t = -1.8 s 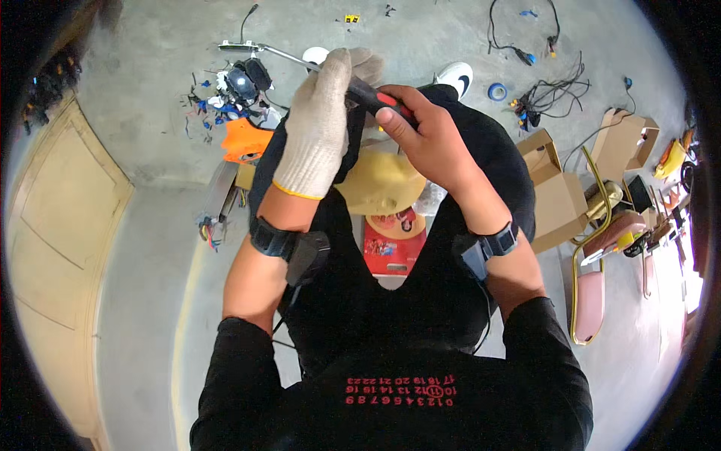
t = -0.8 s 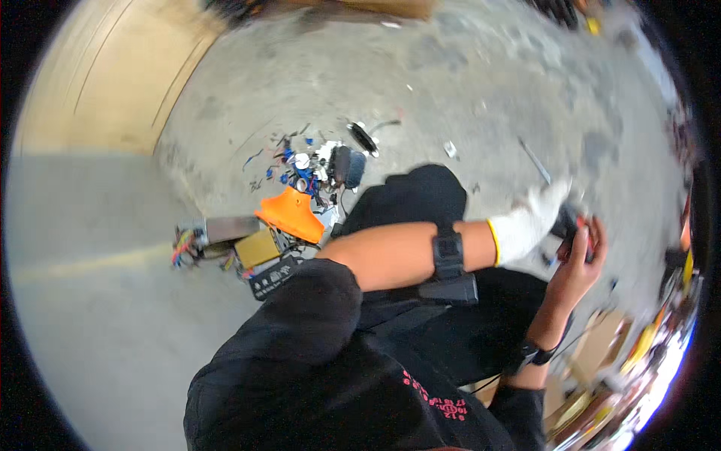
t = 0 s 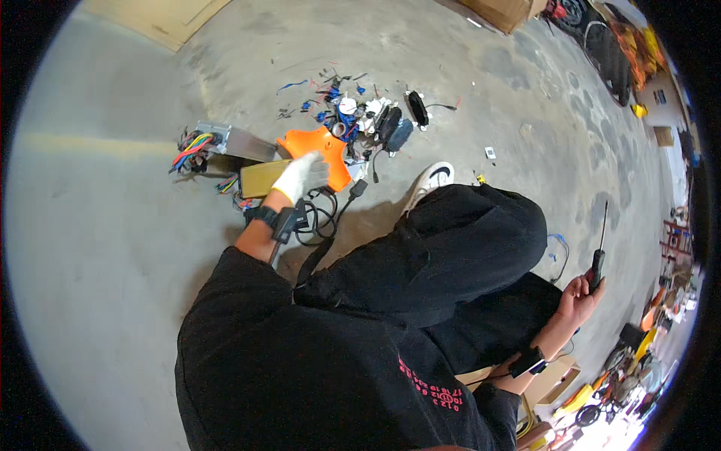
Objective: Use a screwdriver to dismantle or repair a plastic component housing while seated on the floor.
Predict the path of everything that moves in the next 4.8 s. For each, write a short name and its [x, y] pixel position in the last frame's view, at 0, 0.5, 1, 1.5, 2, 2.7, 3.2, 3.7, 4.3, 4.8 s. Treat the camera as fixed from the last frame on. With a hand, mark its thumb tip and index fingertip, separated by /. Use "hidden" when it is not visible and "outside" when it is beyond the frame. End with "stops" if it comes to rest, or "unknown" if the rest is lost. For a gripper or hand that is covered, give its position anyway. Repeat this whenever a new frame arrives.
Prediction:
black and red screwdriver: [599, 253] [593, 265] [592, 266] [582, 258] [582, 249] [595, 284] [594, 281] [586, 279] [589, 204] [599, 248]
black oval plastic housing with metal bracket: hidden hidden hidden hidden hidden [376, 111] [362, 108] [481, 20] [579, 188] [606, 194]
left hand: [316, 152]/[322, 158] [395, 124]/[390, 124] [380, 131]/[364, 109] [387, 128]/[374, 104] [382, 112]/[375, 103] [380, 109]/[370, 99] [358, 81]/[353, 80] outside [602, 146]/[596, 143] [631, 174]/[628, 191]
right hand: [605, 279]/[596, 272] [599, 289]/[590, 280] [598, 290]/[592, 278] [596, 283]/[589, 272] [596, 280]/[588, 270] [596, 310]/[590, 302] [594, 308]/[588, 305] [613, 298]/[612, 290] [587, 193]/[583, 188] [622, 192]/[608, 198]

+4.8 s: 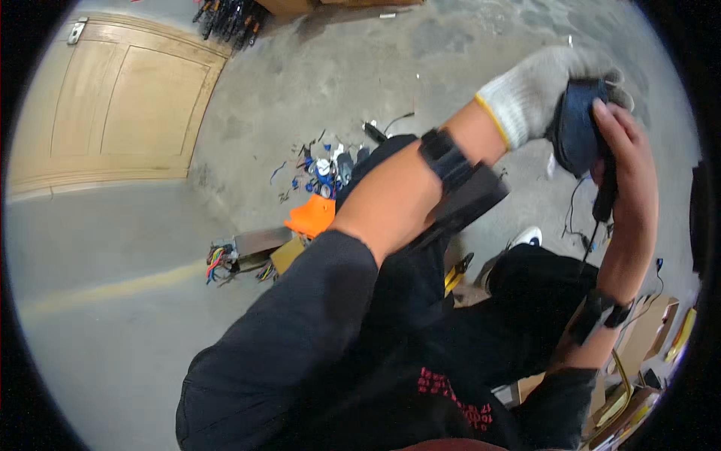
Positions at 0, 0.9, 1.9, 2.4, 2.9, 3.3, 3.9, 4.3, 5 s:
black and red screwdriver: [600, 212] [649, 165] [643, 168] [619, 160] [602, 143] [606, 139] [620, 144] [626, 143] [625, 140]
black oval plastic housing with metal bracket: [579, 126] [562, 147] [560, 149] [541, 140] [530, 117] stops
left hand: [597, 70]/[610, 98] [547, 44]/[602, 116] [562, 61]/[587, 114] [556, 55]/[566, 99] [540, 41]/[561, 86] [547, 40]/[564, 84] [550, 43]/[565, 90] [549, 43]/[564, 88] [540, 41]/[561, 86]
right hand: [597, 109]/[588, 128] [692, 188]/[678, 184] [692, 198]/[691, 193] [669, 172]/[647, 174] [655, 160]/[631, 153] [651, 161]/[636, 150] [666, 163]/[658, 142] [681, 181]/[677, 148] [682, 179]/[680, 148]

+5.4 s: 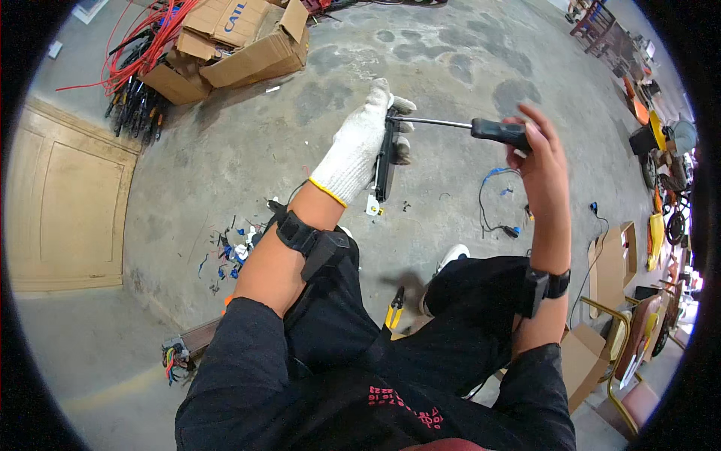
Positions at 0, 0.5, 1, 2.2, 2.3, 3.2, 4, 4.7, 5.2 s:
black and red screwdriver: [474, 127] [469, 134] [481, 129] [473, 132] [467, 133] [470, 133] [438, 162] [486, 205] [495, 208]
black oval plastic housing with metal bracket: [386, 156] [384, 156] [390, 162] [386, 162] [383, 162] [386, 165] [410, 188] [459, 187] [466, 190]
left hand: [378, 81]/[408, 113] [377, 82]/[406, 115] [385, 86]/[415, 120] [380, 89]/[410, 120] [376, 89]/[408, 120] [394, 94]/[409, 126] [417, 110]/[431, 141] [456, 116]/[471, 151] [472, 121]/[487, 158]
right hand: [539, 114]/[517, 107] [517, 128]/[506, 130] [542, 117]/[528, 105] [532, 122]/[520, 109] [536, 122]/[522, 111] [521, 118]/[513, 119] [419, 156]/[424, 140] [473, 154]/[470, 148] [481, 156]/[480, 152]

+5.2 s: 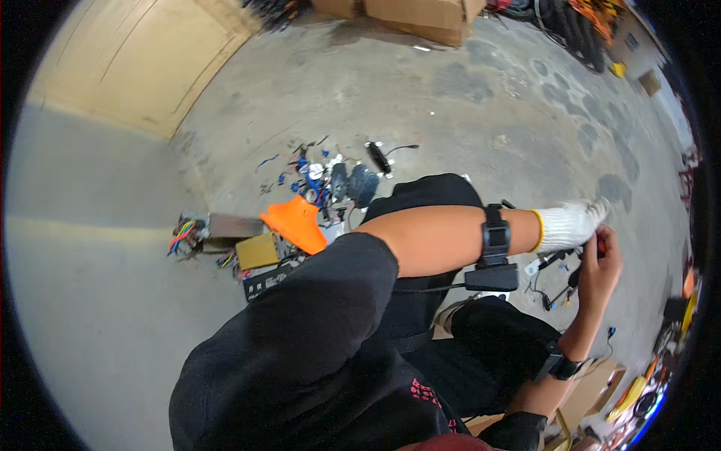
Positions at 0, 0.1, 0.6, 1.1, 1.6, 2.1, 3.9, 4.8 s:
black and red screwdriver: [575, 277] [575, 284] [574, 282] [572, 278] [553, 266] [487, 271] [530, 274] [579, 235]
black oval plastic housing with metal bracket: [566, 249] [567, 251] [564, 251] [563, 249] [561, 249] [540, 197] [551, 182] [536, 180]
left hand: [605, 201]/[593, 235] [607, 200]/[592, 230] [607, 205]/[590, 234] [607, 201]/[591, 231] [597, 202]/[585, 214] [545, 118]/[558, 154] [556, 116]/[571, 153] [540, 111]/[556, 147]
right hand: [591, 231]/[590, 227] [593, 235]/[593, 231] [594, 238]/[594, 235] [601, 235]/[599, 233] [563, 240]/[561, 233] [507, 254]/[506, 253] [550, 264]/[549, 266] [602, 228]/[598, 230]

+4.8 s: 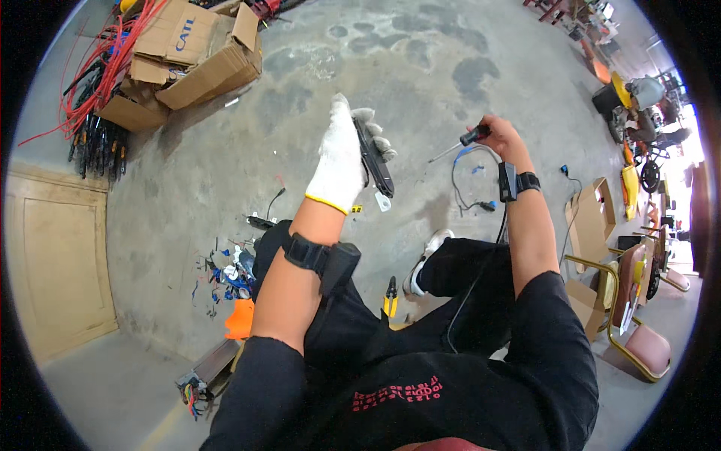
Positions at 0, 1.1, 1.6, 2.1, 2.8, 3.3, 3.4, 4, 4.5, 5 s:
black and red screwdriver: [464, 141] [457, 141] [445, 155] [427, 160] [441, 158] [433, 155] [441, 158] [432, 159] [422, 165] [432, 156]
black oval plastic housing with metal bracket: [374, 158] [385, 164] [377, 163] [359, 165] stops
left hand: [333, 100]/[370, 115] [369, 96]/[402, 119] [367, 94]/[384, 114] [349, 97]/[368, 119] [349, 96]/[368, 117] [341, 95]/[362, 117] [343, 96]/[363, 118] [346, 98]/[365, 121] [340, 97]/[361, 119] [348, 100]/[368, 121]
right hand: [480, 118]/[478, 122] [508, 116]/[502, 113] [482, 133]/[475, 153] [463, 144]/[459, 152] [492, 140]/[478, 128] [479, 146]/[469, 148] [493, 142]/[479, 136] [474, 142]/[465, 151] [458, 151]/[455, 153] [479, 137]/[467, 131]

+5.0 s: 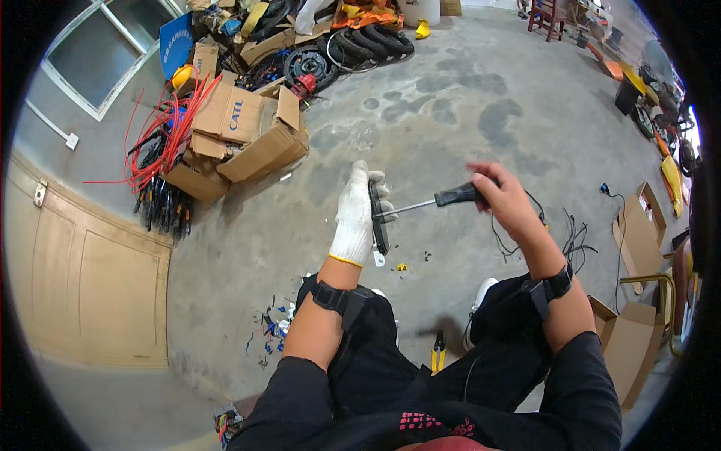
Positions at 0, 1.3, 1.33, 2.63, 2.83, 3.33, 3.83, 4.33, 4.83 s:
black and red screwdriver: [438, 200] [438, 202] [439, 201] [484, 199] [451, 225] [439, 233] [463, 236] [440, 318] [472, 264]
black oval plastic housing with metal bracket: [379, 218] [376, 222] [376, 223] [402, 227] [406, 226] [412, 233] [410, 223] [398, 228] [399, 225]
left hand: [359, 163]/[382, 179] [359, 165]/[378, 183] [359, 166]/[378, 184] [392, 166]/[410, 186] [397, 170]/[412, 188] [409, 173]/[423, 193] [409, 169]/[420, 187] [394, 168]/[404, 190] [388, 167]/[411, 189]
right hand: [474, 172]/[468, 171] [477, 180]/[468, 178] [477, 181]/[470, 178] [467, 183]/[469, 178] [427, 229]/[425, 217] [422, 239]/[421, 228] [435, 212]/[435, 205] [448, 286]/[446, 291] [472, 243]/[472, 244]

